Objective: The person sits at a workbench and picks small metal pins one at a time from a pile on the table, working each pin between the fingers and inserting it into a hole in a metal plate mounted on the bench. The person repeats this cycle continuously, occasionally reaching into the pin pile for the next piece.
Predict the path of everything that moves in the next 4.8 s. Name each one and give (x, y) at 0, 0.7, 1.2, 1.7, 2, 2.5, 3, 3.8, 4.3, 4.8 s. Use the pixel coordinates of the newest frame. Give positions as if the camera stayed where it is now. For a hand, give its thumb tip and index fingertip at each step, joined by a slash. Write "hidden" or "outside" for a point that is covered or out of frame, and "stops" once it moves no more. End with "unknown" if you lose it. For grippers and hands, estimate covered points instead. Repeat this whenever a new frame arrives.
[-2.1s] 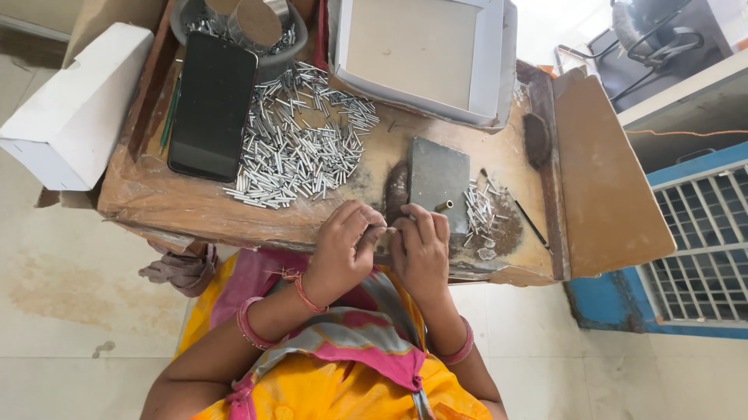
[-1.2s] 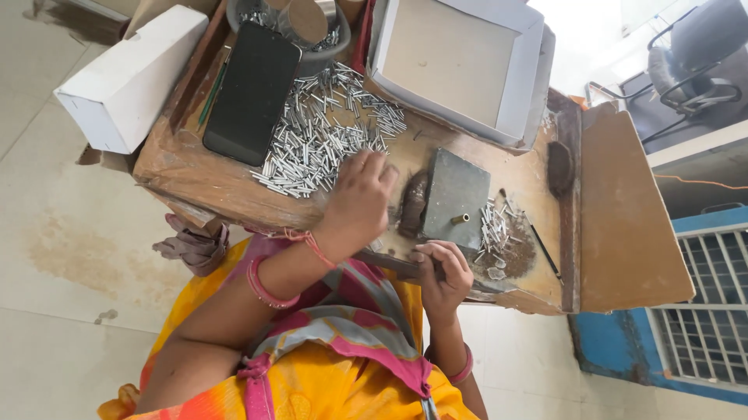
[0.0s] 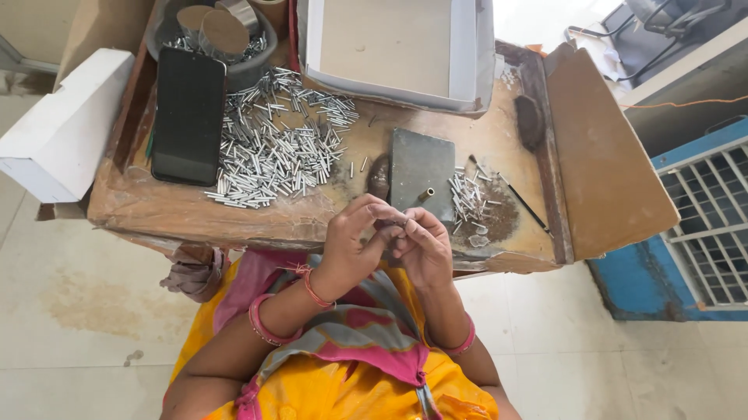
left hand: (390, 227)/(394, 217) (388, 241)/(399, 229) (402, 240)/(394, 236) (400, 240)/(392, 236) (398, 241)/(390, 235) (401, 236)/(393, 239) (402, 239)/(393, 237) (404, 241)/(392, 238) (410, 246)/(396, 245) (409, 248)/(396, 244)
right hand: (414, 222)/(409, 217) (410, 240)/(406, 228) (423, 240)/(421, 236) (415, 242)/(412, 236) (408, 246)/(418, 218) (414, 241)/(416, 229) (414, 241)/(421, 237) (409, 247)/(416, 242) (408, 256)/(420, 250) (413, 255)/(419, 249)

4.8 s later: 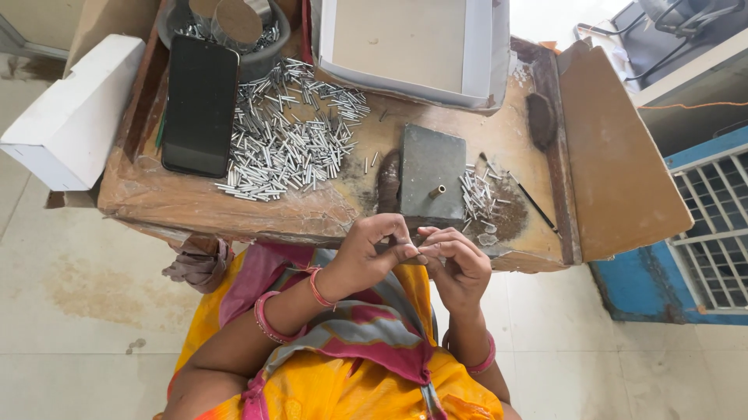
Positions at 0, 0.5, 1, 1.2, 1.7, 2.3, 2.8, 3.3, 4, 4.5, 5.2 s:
left hand: (415, 247)/(401, 243) (417, 250)/(403, 256) (413, 251)/(400, 245) (414, 255)/(400, 248) (416, 257)/(399, 255) (417, 259)/(402, 257) (404, 231)/(395, 242) (384, 209)/(380, 207) (382, 213)/(388, 197) (373, 224)/(384, 181) (382, 205)/(382, 197)
right hand: (418, 254)/(424, 248) (418, 261)/(424, 253) (420, 255)/(428, 251) (415, 262)/(430, 255) (416, 264)/(424, 259) (418, 261)/(415, 256) (414, 248)/(416, 226) (444, 239)/(440, 235) (465, 205)/(464, 203) (391, 213)/(391, 201) (394, 209)/(395, 201)

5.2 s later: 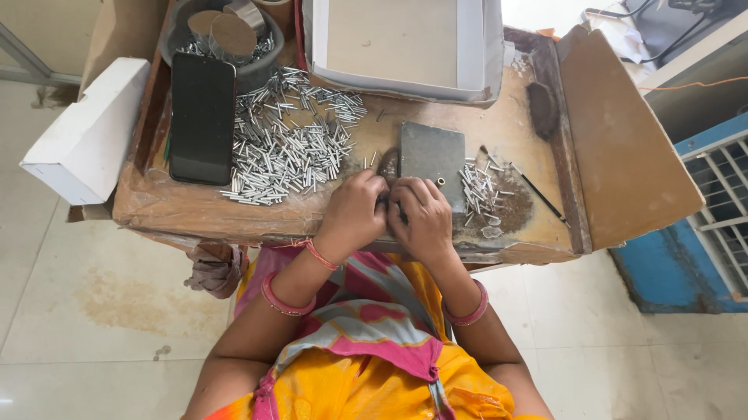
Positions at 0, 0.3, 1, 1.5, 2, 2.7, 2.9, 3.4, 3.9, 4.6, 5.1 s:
small silver metal pin: hidden hidden hidden (416, 240) (432, 235) (443, 196) (439, 198) (436, 194) (441, 199) (447, 206) (450, 225)
left hand: (382, 203)/(382, 195) (385, 207)/(384, 194) (382, 211)/(390, 200) (403, 243)/(408, 236) (429, 233)/(428, 233) (432, 207)/(430, 195) (433, 206)/(431, 195) (432, 206)/(428, 191) (432, 207)/(428, 191) (444, 224)/(444, 202) (431, 216)/(425, 217)
right hand: (393, 205)/(393, 198) (403, 236)/(406, 228) (399, 244)/(402, 238) (419, 247)/(411, 244) (435, 237)/(438, 231) (458, 192)/(456, 190) (449, 191)/(447, 186) (437, 206)/(440, 176) (444, 209)/(439, 182) (464, 204)/(462, 203) (474, 226)/(469, 224)

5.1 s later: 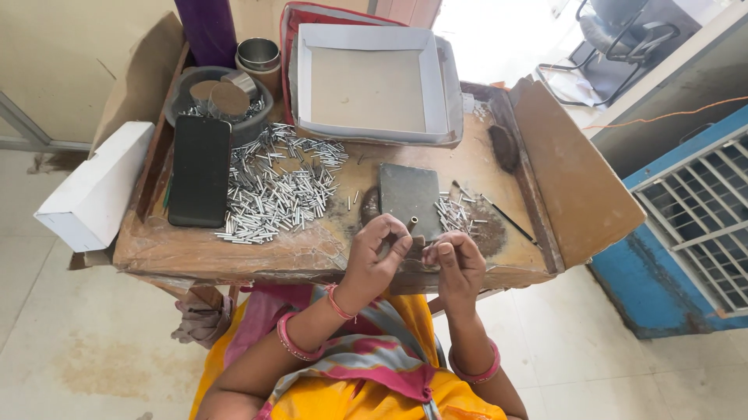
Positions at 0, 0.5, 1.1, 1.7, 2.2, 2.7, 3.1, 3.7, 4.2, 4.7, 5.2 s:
small silver metal pin: (428, 246) (411, 249) hidden hidden hidden hidden hidden hidden hidden hidden hidden
small silver metal pin: (355, 197) (355, 197) hidden hidden hidden hidden hidden (415, 262) stops
left hand: (408, 238)/(403, 239) (401, 245)/(402, 241) (337, 209)/(338, 209) (330, 226)/(332, 216) (392, 243)/(400, 237) (403, 260)/(408, 246) (403, 264)/(412, 254) (412, 266)/(402, 262) stops
right hand: (449, 246)/(445, 244) (417, 256)/(418, 247) (413, 252)/(413, 248) (413, 252)/(413, 248) (409, 250)/(406, 247) (421, 251)/(418, 251) (421, 264)/(416, 255) (428, 267)/(426, 261) (416, 266)/(419, 249) (424, 267)/(429, 251) (422, 264)/(428, 260)

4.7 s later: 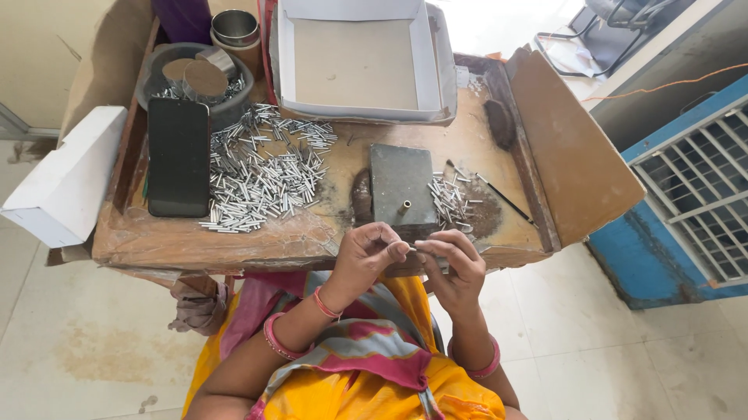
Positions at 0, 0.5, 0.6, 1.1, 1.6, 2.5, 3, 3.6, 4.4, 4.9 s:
left hand: (405, 247)/(400, 251) (407, 249)/(397, 247) (407, 249)/(396, 248) (408, 251)/(395, 255) (413, 251)/(400, 257) (401, 241)/(395, 246) (362, 179)/(359, 167) (363, 195)/(360, 187) (328, 168)/(351, 165) (344, 215)/(346, 205)
right hand: (418, 255)/(422, 238) (415, 251)/(421, 248) (413, 251)/(420, 248) (412, 256)/(416, 252) (419, 253)/(423, 246) (406, 254)/(407, 234) (410, 245)/(411, 244) (461, 193)/(460, 185) (387, 206)/(384, 200) (361, 218)/(359, 212)

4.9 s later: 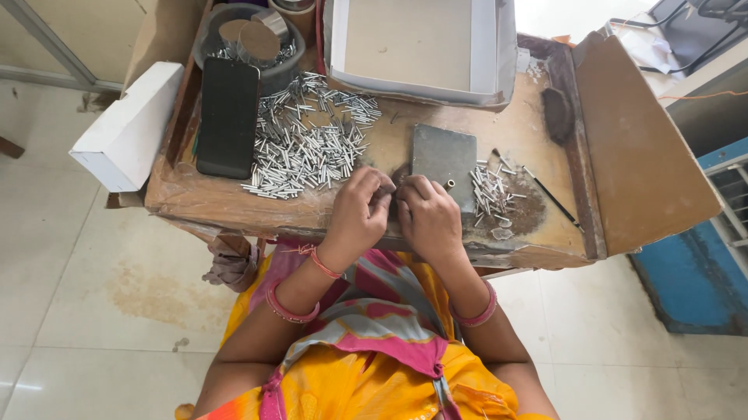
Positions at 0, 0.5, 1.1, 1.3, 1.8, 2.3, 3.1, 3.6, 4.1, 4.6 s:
small silver metal pin: hidden hidden hidden hidden hidden (430, 233) (393, 207) (426, 227) (435, 209) (443, 193)
left hand: (385, 198)/(388, 189) (391, 207)/(389, 198) (391, 201)/(394, 191) (383, 209)/(382, 166) (414, 242)/(433, 222) (414, 231)/(420, 226) (382, 205)/(378, 204) (424, 229)/(421, 232) (448, 197)/(444, 182) (440, 202)/(435, 189)
right hand: (402, 203)/(400, 197) (404, 206)/(403, 199) (413, 246)/(411, 238) (415, 244)/(411, 238) (428, 236)/(427, 231) (434, 241)/(446, 228) (405, 233)/(408, 224) (432, 239)/(433, 230) (454, 222)/(453, 222) (453, 189)/(452, 182)

